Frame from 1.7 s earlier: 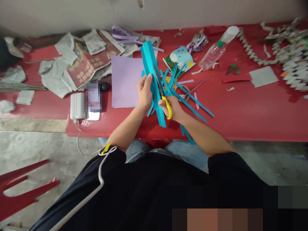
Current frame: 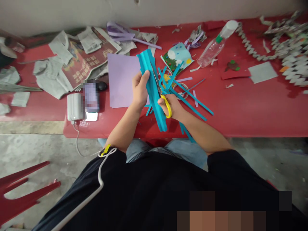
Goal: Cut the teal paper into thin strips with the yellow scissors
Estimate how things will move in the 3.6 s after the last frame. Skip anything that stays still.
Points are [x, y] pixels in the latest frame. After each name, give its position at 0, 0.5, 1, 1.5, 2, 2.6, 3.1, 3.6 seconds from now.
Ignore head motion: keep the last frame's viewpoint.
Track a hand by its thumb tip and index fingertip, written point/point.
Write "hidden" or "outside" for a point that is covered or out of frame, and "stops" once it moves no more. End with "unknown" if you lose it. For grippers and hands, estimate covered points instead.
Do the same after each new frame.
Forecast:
yellow-handled scissors: [162, 94] [164, 93] [165, 92] [167, 89] [177, 79] [197, 69] [223, 61] [188, 72]
folded teal paper: [153, 89] [157, 92] [157, 94] [157, 95] [157, 95] [173, 75] [193, 64] [164, 43]
left hand: [142, 68]/[149, 80] [155, 73]/[152, 86] [155, 75]/[152, 87] [157, 75]/[151, 88] [159, 73]/[155, 84] [170, 84]/[161, 89] [172, 103]/[163, 100] [168, 81]/[158, 87]
right hand: [155, 100]/[166, 106] [161, 98]/[169, 105] [162, 95]/[169, 104] [163, 92]/[169, 103] [169, 81]/[170, 95] [170, 78]/[181, 83] [195, 64]/[203, 72] [162, 82]/[177, 85]

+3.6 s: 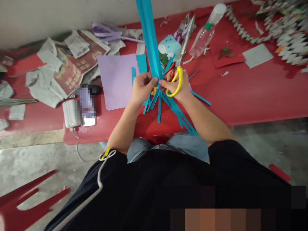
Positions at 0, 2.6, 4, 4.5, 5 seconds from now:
yellow-handled scissors: [179, 64] [157, 88] stops
folded teal paper: [151, 37] [130, 43] [130, 40] [131, 40] [128, 44]
left hand: [159, 76]/[151, 84] [143, 65]/[141, 76] [144, 69]/[142, 82] [150, 71]/[144, 82] [137, 64]/[138, 77]
right hand: [154, 78]/[170, 80] [150, 91]/[155, 100] [154, 93]/[157, 105] unknown

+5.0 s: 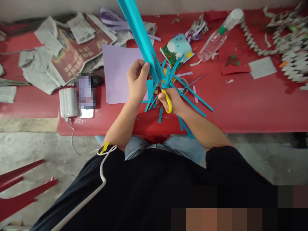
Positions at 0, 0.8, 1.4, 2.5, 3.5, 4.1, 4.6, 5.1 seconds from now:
folded teal paper: [141, 36] [145, 39] [144, 39] [149, 40] [148, 40] [142, 44] [143, 45] [146, 47]
left hand: [148, 59]/[145, 73] [150, 61]/[143, 74] [155, 64]/[146, 75] [157, 63]/[145, 76] [154, 62]/[146, 77] [148, 60]/[145, 75] [152, 63]/[146, 77] [157, 66]/[148, 79]
right hand: [155, 94]/[160, 103] [161, 95]/[160, 106] [161, 92]/[160, 103] [162, 92]/[160, 102] [158, 92]/[161, 102] [162, 95]/[160, 105] [163, 94]/[160, 104] [164, 90]/[161, 103]

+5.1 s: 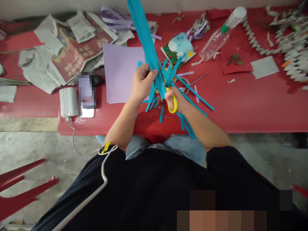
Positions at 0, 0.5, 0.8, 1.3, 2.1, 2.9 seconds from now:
folded teal paper: [147, 46] [148, 46] [147, 46] [148, 48] [153, 50] [150, 50]
left hand: [158, 65]/[149, 79] [158, 66]/[150, 79] [155, 64]/[149, 77] [153, 62]/[148, 76] [160, 67]/[151, 81] [154, 62]/[147, 78]
right hand: [166, 90]/[162, 103] [164, 89]/[165, 104] [162, 89]/[164, 104] [160, 92]/[162, 103] [157, 91]/[170, 99] [156, 91]/[161, 102]

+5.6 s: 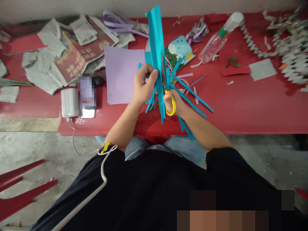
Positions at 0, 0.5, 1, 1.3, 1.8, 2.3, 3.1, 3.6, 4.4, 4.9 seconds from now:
folded teal paper: [158, 63] [156, 63] [154, 65] [159, 72] [160, 73] [155, 72] [161, 78] [162, 77] [161, 77] [160, 82]
left hand: [156, 71]/[150, 79] [156, 69]/[148, 79] [155, 65]/[147, 79] [159, 72]/[151, 82] [161, 74]/[152, 82] [151, 66]/[147, 79] [160, 76]/[152, 84] [161, 76]/[152, 85] [160, 75]/[151, 84] [158, 74]/[151, 83]

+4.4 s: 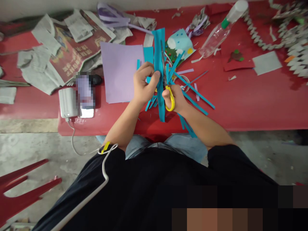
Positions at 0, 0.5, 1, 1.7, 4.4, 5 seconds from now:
yellow-handled scissors: [167, 85] [165, 87] [169, 82] [176, 76] hidden hidden
folded teal paper: [160, 74] [159, 79] [164, 83] [161, 81] [138, 39] [137, 39]
left hand: [159, 72]/[150, 82] [157, 71]/[149, 81] [164, 75]/[155, 84] [161, 69]/[152, 81] [146, 59]/[144, 70] [147, 60]/[144, 71]
right hand: [164, 94]/[171, 98] [159, 94]/[164, 97] unknown

